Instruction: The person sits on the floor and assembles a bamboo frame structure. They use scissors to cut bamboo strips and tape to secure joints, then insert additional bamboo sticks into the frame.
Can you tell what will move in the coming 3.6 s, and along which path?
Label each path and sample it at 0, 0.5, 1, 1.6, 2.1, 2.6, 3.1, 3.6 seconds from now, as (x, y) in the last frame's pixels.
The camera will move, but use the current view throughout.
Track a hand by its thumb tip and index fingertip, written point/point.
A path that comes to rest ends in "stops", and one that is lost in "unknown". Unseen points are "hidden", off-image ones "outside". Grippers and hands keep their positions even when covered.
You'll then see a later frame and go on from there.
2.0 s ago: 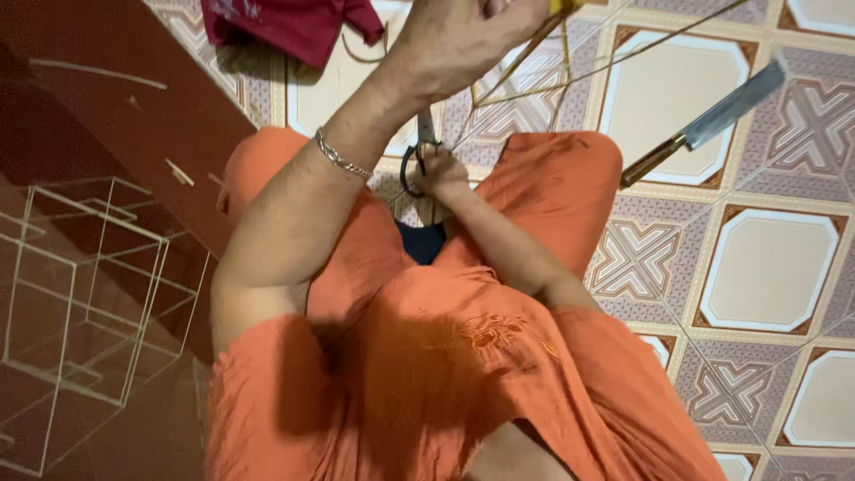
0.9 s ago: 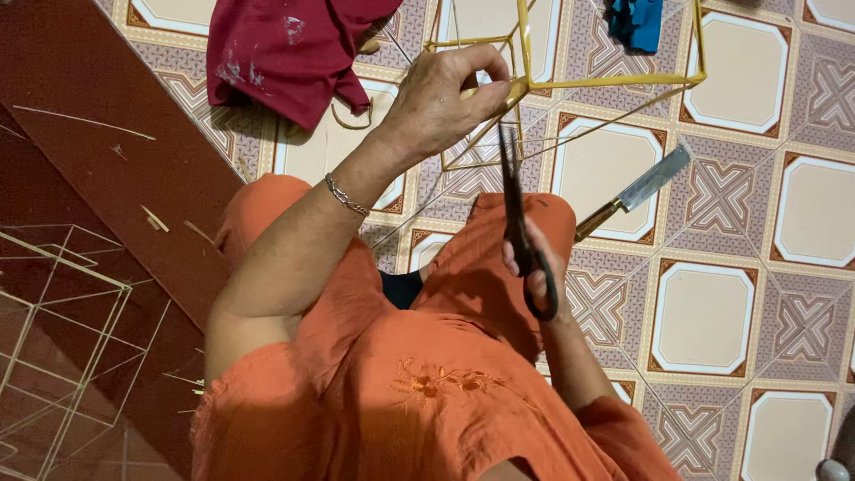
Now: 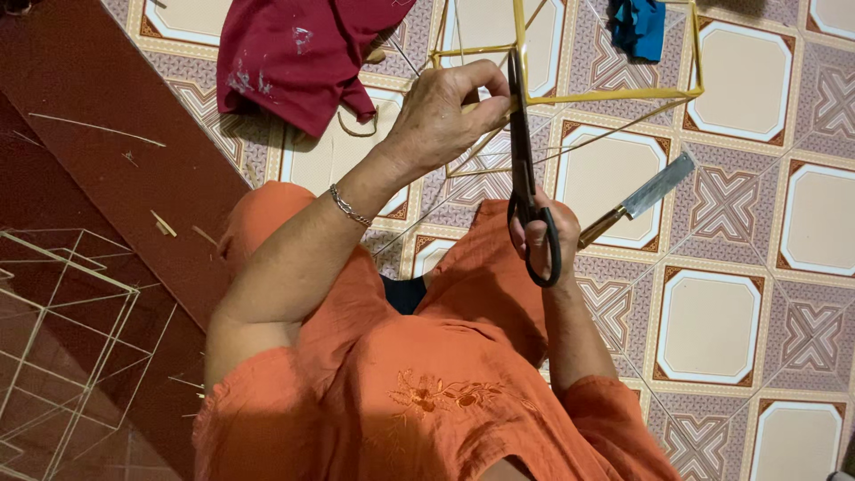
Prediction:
black-handled scissors: (524, 176) (526, 169) (480, 172) (389, 210) (395, 199) stops
roll of yellow tape: hidden hidden hidden (443, 103) (456, 104) (437, 76) hidden hidden
yellow-taped bamboo frame: (561, 73) (562, 71) (574, 57) stops
left hand: (507, 102)/(504, 104) (505, 99)/(498, 105) (451, 101)/(450, 108) (443, 79)/(452, 83) (471, 90)/(477, 89) (478, 71)/(482, 60) outside outside
right hand: (536, 225)/(517, 172) (552, 217)/(511, 165) (498, 192)/(472, 192) (387, 229)/(397, 214) (501, 103)/(508, 91) (586, 32)/(585, 51) outside outside

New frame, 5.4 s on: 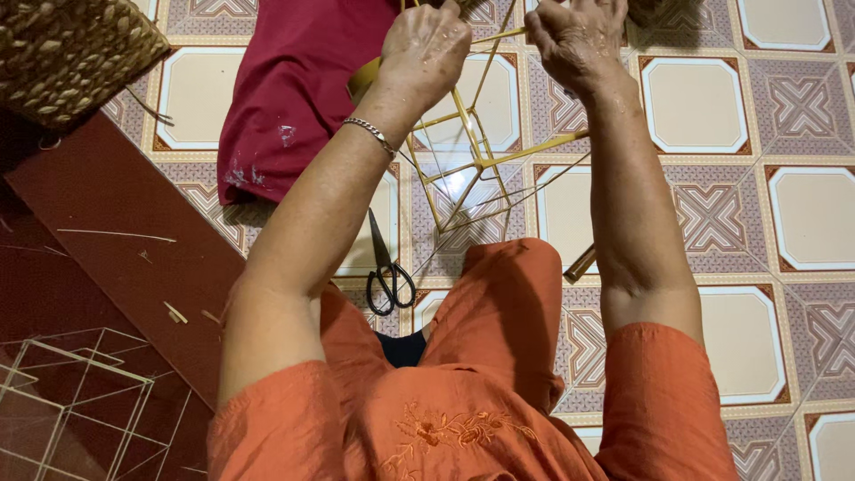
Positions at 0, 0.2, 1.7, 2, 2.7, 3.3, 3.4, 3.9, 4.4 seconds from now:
black-handled scissors: (383, 263) (383, 263) (391, 263) (396, 268) (510, 276) (528, 177) (520, 171) (491, 127) (501, 121)
roll of yellow tape: (374, 80) hidden (428, 88) (426, 93) (425, 94) (426, 94) (425, 96) (418, 90) (418, 88)
yellow-taped bamboo frame: (501, 100) (499, 102) (482, 98) (478, 99) (472, 101) (470, 102) (468, 101) (458, 95) (457, 89)
left hand: (450, 42)/(443, 43) (463, 38)/(446, 49) (434, 56)/(430, 54) (432, 53)/(429, 52) (430, 56)/(428, 56) (432, 60)/(429, 60) (435, 57)/(429, 61) (426, 60)/(429, 60) (424, 61)/(425, 56)
right hand: (534, 21)/(538, 33) (557, 12)/(556, 6) (401, 286)/(402, 272) (406, 291)/(411, 270) (512, 332)/(511, 262) (523, 216)/(542, 170) (512, 201)/(530, 153) (494, 161)/(507, 117) (517, 151)/(516, 113)

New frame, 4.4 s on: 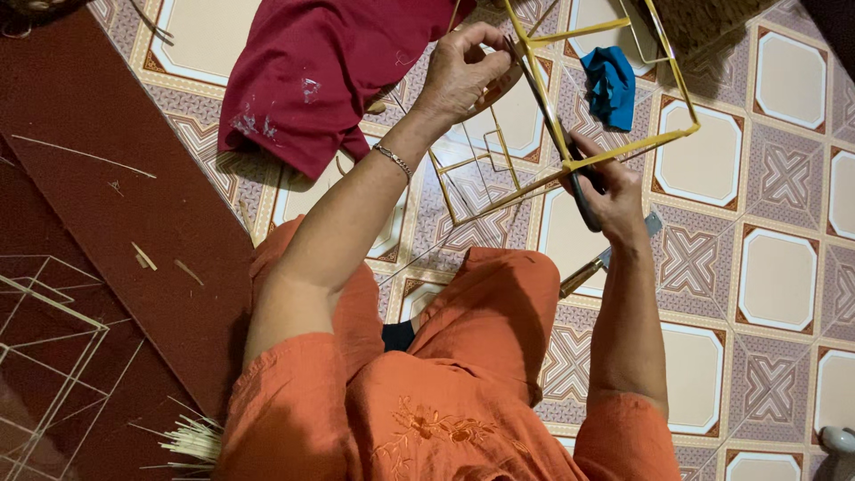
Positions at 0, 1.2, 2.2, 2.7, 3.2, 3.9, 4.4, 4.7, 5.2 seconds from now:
black-handled scissors: (558, 139) (553, 131) (555, 145) (564, 271) (449, 282) (409, 244) stops
roll of yellow tape: (489, 83) (489, 95) (445, 117) (490, 113) (438, 170) (462, 153) (455, 124) (449, 118) (466, 122)
yellow-taped bamboo frame: (550, 99) (556, 105) (572, 119) (572, 119) (572, 119) (572, 119) (516, 154) (517, 160) (512, 150)
left hand: (505, 58)/(507, 52) (508, 61)/(507, 60) (484, 91)/(481, 88) (513, 62)/(510, 64) (479, 173)/(479, 165) (493, 156)/(490, 158) (472, 87)/(459, 100) (453, 63)/(446, 77) (491, 83)/(482, 88)
right hand: (567, 173)/(575, 136) (545, 171)/(563, 128) (551, 182)/(567, 147) (547, 299)/(565, 274) (440, 299)/(450, 280) (414, 254)/(413, 249) (513, 215)/(516, 214) (536, 231)/(536, 233) (563, 200)/(561, 192)

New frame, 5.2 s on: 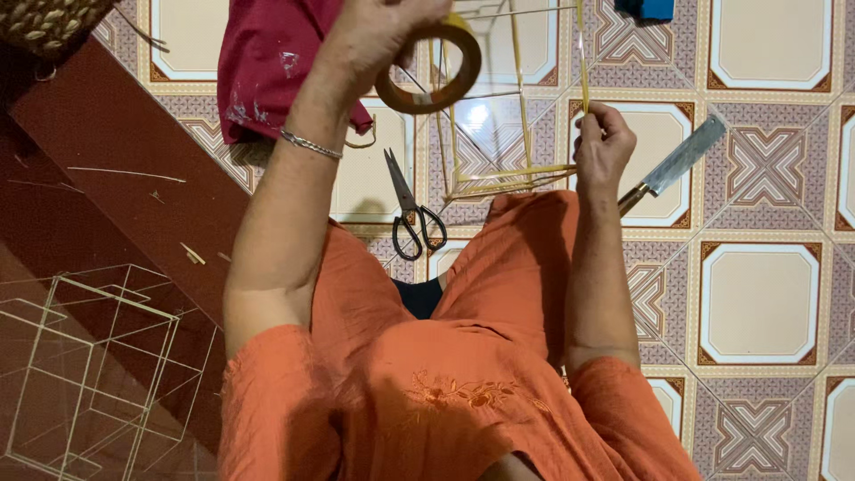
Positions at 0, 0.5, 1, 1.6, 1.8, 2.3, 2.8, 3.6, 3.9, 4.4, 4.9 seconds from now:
roll of yellow tape: (427, 63) (475, 100) (476, 100) (459, 33) (415, 42) hidden hidden hidden hidden (379, 74) (382, 77)
yellow-taped bamboo frame: (510, 73) (505, 67) (505, 67) (505, 67) (505, 67) (505, 67) (505, 67) (504, 66) (502, 66) (503, 67) (495, 57)
left hand: (441, 6)/(435, 16) (485, 68)/(492, 69) (505, 109)/(503, 84) (435, 17)/(446, 24) (441, 16)/(422, 22) (455, 38)/(415, 21) (454, 44)/(414, 32) (443, 38)/(411, 38) (443, 41)/(426, 30) (440, 48)/(439, 47) (456, 56)/(443, 42)
right hand: (587, 115)/(584, 106) (525, 92)/(523, 81) (523, 81)/(522, 85) outside outside (596, 4)/(596, 11) (584, 9)/(585, 13) (578, 14)/(579, 8) (573, 12)/(568, 10) (558, 29)/(566, 29) (484, 45)/(474, 42)

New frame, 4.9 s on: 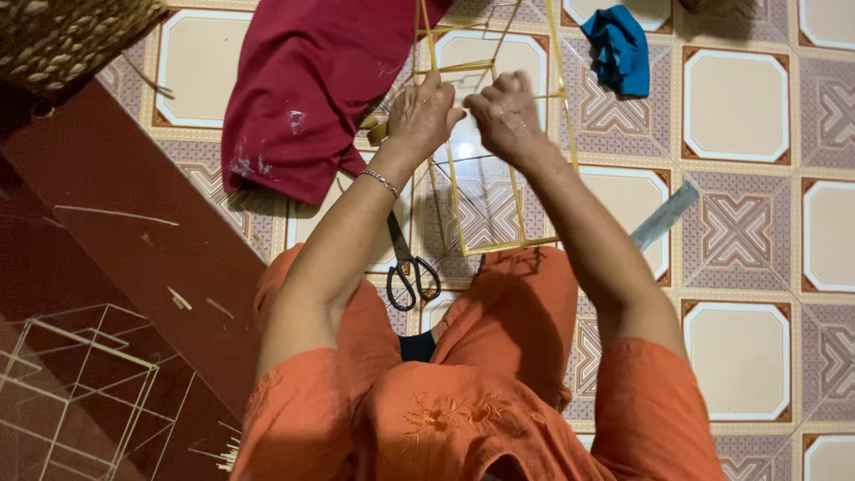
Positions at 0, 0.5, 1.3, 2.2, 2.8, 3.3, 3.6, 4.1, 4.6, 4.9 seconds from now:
roll of yellow tape: (387, 131) (415, 119) (492, 96) (358, 126) (338, 125) (349, 123) (353, 142) (355, 140) (393, 108) (433, 74)
yellow-taped bamboo frame: (492, 118) (501, 116) (452, 118) (467, 127) (467, 132) (478, 134) (479, 135) (476, 126) (475, 129) (438, 120)
left hand: (456, 115)/(445, 103) (397, 146)/(399, 125) (485, 78)/(492, 85) (391, 114)/(356, 103) (402, 120)/(363, 104) (407, 123)/(403, 118) (403, 124)/(401, 122) (409, 121)/(404, 117) (442, 118)/(437, 79) (418, 92)/(413, 66)
right hand: (481, 106)/(472, 104) (445, 100)/(456, 105) (525, 96)/(528, 95) (548, 115)/(564, 100) (554, 117)/(571, 108) (551, 133)/(552, 130) (552, 137)/(559, 139) (520, 132)/(521, 135) (448, 113)/(442, 103) (484, 68)/(484, 72)

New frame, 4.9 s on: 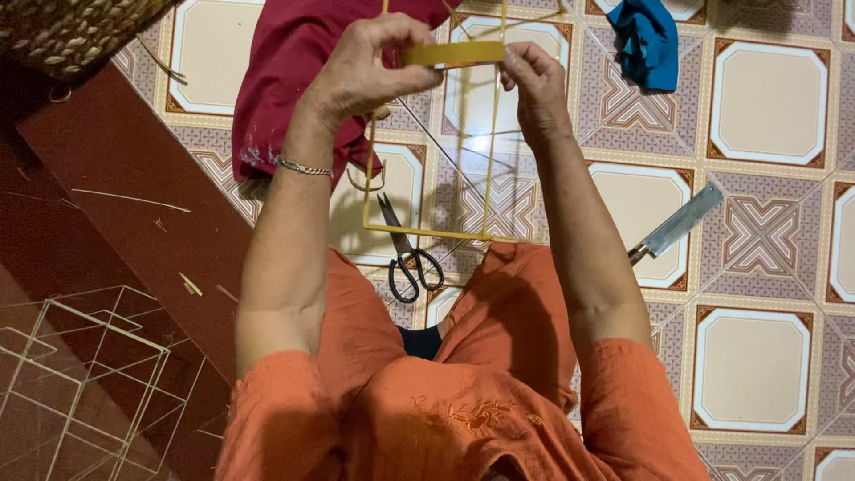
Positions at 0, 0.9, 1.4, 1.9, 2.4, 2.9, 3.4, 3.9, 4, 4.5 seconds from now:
black-handled scissors: (403, 247) (403, 247) (403, 247) (403, 247) (403, 247) (403, 247) (411, 241) (413, 245) (414, 248) (473, 227)
roll of yellow tape: (452, 57) (425, 59) (374, 78) (381, 76) (372, 89) (379, 107) (424, 113) (416, 110) (424, 111) (423, 106)
yellow-taped bamboo frame: (454, 107) (496, 109) (496, 115) (497, 114) (499, 109) (498, 103) (517, 116) (506, 109) (507, 107) (503, 103)
left hand: (436, 76)/(431, 49) (474, 59)/(450, 51) (446, 75)/(414, 53) (444, 76)/(442, 68) (444, 88)/(438, 79) (452, 91)/(439, 84) (429, 81)/(429, 59) (450, 90)/(436, 94) (453, 89)/(435, 96) (446, 89)/(441, 91)
right hand: (504, 54)/(504, 58) (559, 93)/(561, 93) (564, 97)/(565, 98) (549, 101)/(558, 101) (549, 86)/(564, 96) (552, 93)/(574, 61) (422, 264)/(426, 253) (422, 267)/(423, 250) (424, 272)/(429, 250) (488, 246)/(482, 245)

